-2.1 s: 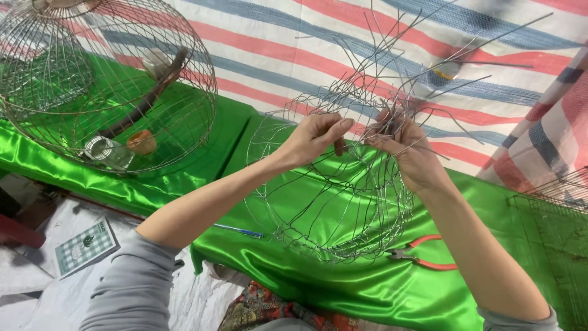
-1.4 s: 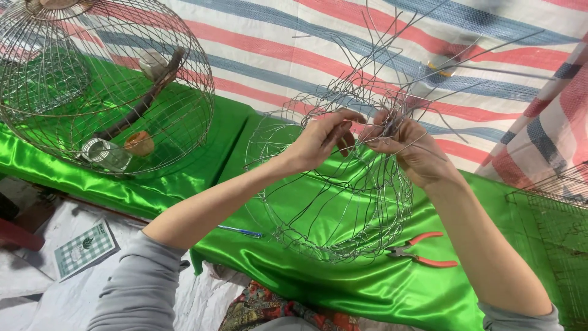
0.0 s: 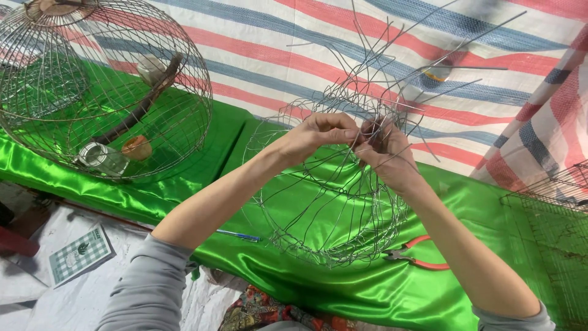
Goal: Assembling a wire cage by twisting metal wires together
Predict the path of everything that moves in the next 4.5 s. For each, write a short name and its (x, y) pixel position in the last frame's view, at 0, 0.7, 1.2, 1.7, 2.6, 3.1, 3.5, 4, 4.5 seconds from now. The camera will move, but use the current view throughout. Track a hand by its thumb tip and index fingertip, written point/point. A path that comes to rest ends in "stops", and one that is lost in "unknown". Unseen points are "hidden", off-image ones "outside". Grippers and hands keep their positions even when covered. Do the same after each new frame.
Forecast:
left hand: (357, 135)/(362, 136) (346, 126)/(367, 121) (304, 126)/(312, 121) (336, 192)/(330, 99) (346, 163)/(342, 98) (357, 153)/(334, 79) (359, 162)/(339, 69) (359, 168)/(348, 78) (358, 162)/(346, 75)
right hand: (354, 147)/(360, 129) (356, 151)/(360, 123) (407, 154)/(409, 147) (372, 172)/(431, 88) (366, 172)/(382, 86) (359, 157)/(378, 96) (365, 154)/(370, 85) (354, 155)/(359, 88) (361, 153)/(374, 81)

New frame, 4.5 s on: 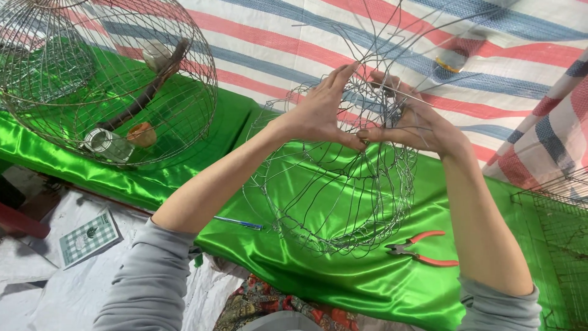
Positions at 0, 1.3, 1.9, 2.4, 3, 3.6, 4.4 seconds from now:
left hand: (365, 154)/(355, 62) (320, 156)/(322, 153) (323, 157)/(339, 150) (330, 163)/(349, 159) (338, 189)/(350, 142) (363, 188)/(368, 150) (373, 174)/(373, 142)
right hand: (368, 145)/(385, 69) (391, 165)/(385, 173) (392, 162)/(385, 166) (398, 165)/(394, 159) (365, 193)/(375, 153) (364, 196)/(375, 153) (363, 183)/(374, 154)

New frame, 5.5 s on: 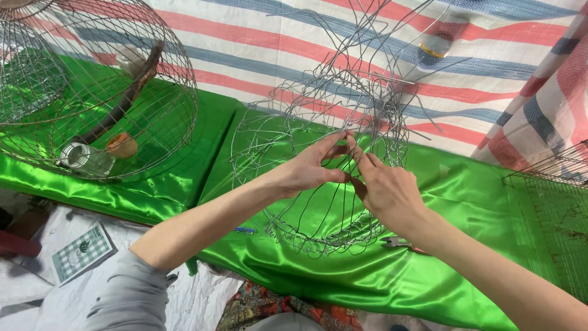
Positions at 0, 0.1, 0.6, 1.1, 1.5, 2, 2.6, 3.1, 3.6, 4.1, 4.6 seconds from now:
left hand: (353, 182)/(349, 135) (356, 177)/(350, 133) (359, 176)/(349, 130) (350, 189)/(353, 130) (354, 179)/(353, 131) (352, 183)/(349, 132) (360, 180)/(351, 131) (352, 180)/(352, 142) (338, 186)/(344, 149) (337, 190)/(353, 144) (337, 188)/(351, 142)
right hand: (354, 178)/(354, 144) (354, 178)/(358, 149) (357, 177)/(355, 145) (361, 179)/(352, 143) (349, 189)/(356, 150) (355, 177)/(354, 140) (358, 186)/(352, 144) (361, 186)/(361, 153) (387, 167)/(382, 147) (373, 169)/(382, 142) (375, 171)/(384, 135)

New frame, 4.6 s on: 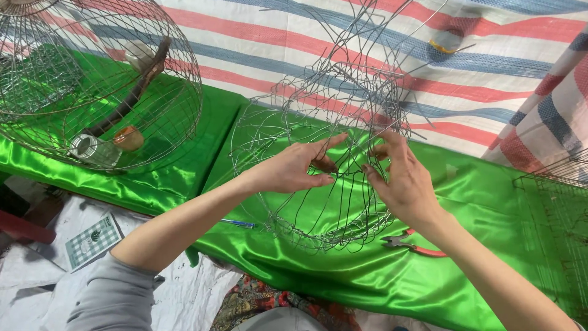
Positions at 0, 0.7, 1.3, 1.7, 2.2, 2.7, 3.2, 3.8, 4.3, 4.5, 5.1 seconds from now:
unfinished silver wire cage: (328, 159) (321, 163) (321, 160) (320, 158) (327, 157) (324, 156) (323, 156) (315, 153) (301, 153) (295, 152) (292, 151)
left hand: (330, 182)/(346, 136) (300, 169)/(315, 144) (286, 129)/(289, 121) (288, 127)/(292, 122) (293, 132)/(296, 123) (301, 118)/(314, 114) (306, 118)/(335, 92) (306, 110)/(324, 100) (304, 108)/(320, 110) (299, 110)/(318, 110) (296, 108)/(305, 120)
right hand: (371, 167)/(380, 130) (375, 166)/(375, 144) (397, 140)/(398, 133) (384, 136)/(406, 118) (374, 142)/(404, 96) (375, 139)/(397, 99) (378, 145)/(393, 102) (389, 90)/(368, 69) (340, 91)/(346, 106) (339, 98)/(338, 108) (362, 97)/(335, 82)

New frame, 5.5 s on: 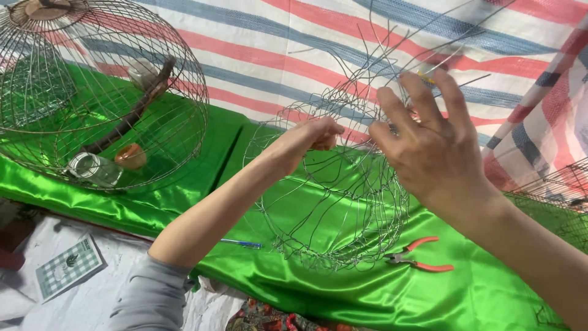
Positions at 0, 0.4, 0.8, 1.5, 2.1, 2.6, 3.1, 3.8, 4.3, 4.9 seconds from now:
unfinished silver wire cage: (334, 177) (336, 175) (340, 179) (348, 186) (350, 187) (346, 186) (342, 184) (345, 187) (342, 184) (341, 183)
left hand: (342, 127)/(322, 138) (364, 149)/(352, 150) (372, 142)/(353, 146) (361, 120)/(336, 138) (358, 122)/(335, 137) (366, 126)/(343, 141) (364, 121)/(345, 142) (353, 131)/(356, 136) (327, 132)/(354, 117) (334, 130)/(342, 108)
right hand: (394, 129)/(392, 128) (393, 120)/(395, 128) (384, 140)/(388, 130) (382, 124)/(388, 119) (381, 115)/(383, 120) (386, 112)/(384, 107) (389, 107)/(390, 114) (404, 133)/(397, 127) (365, 143)/(379, 138) (358, 139)/(349, 121)

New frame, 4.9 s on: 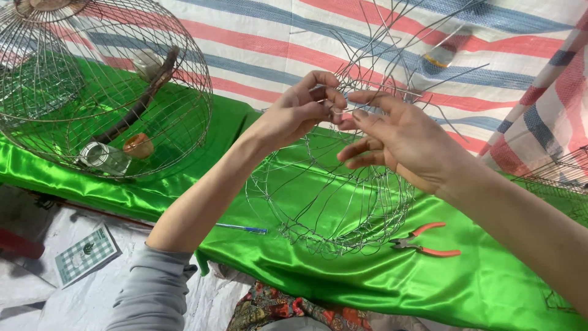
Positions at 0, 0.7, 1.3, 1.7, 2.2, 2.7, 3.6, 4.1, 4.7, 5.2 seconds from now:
left hand: (330, 111)/(337, 87) (330, 117)/(346, 121) (328, 122)/(342, 131) (319, 132)/(336, 133) (317, 139)/(334, 136) (324, 137)/(320, 134) (318, 134)/(324, 124) (321, 124)/(334, 123) (335, 119)/(345, 124) (338, 119)/(345, 125)
right hand: (354, 117)/(345, 100) (363, 112)/(346, 102) (373, 108)/(359, 114) (380, 111)/(365, 118) (381, 110)/(370, 118) (381, 110)/(370, 119) (387, 121)/(374, 126) (385, 115)/(369, 113) (383, 116)/(365, 114) (380, 118)/(363, 118)

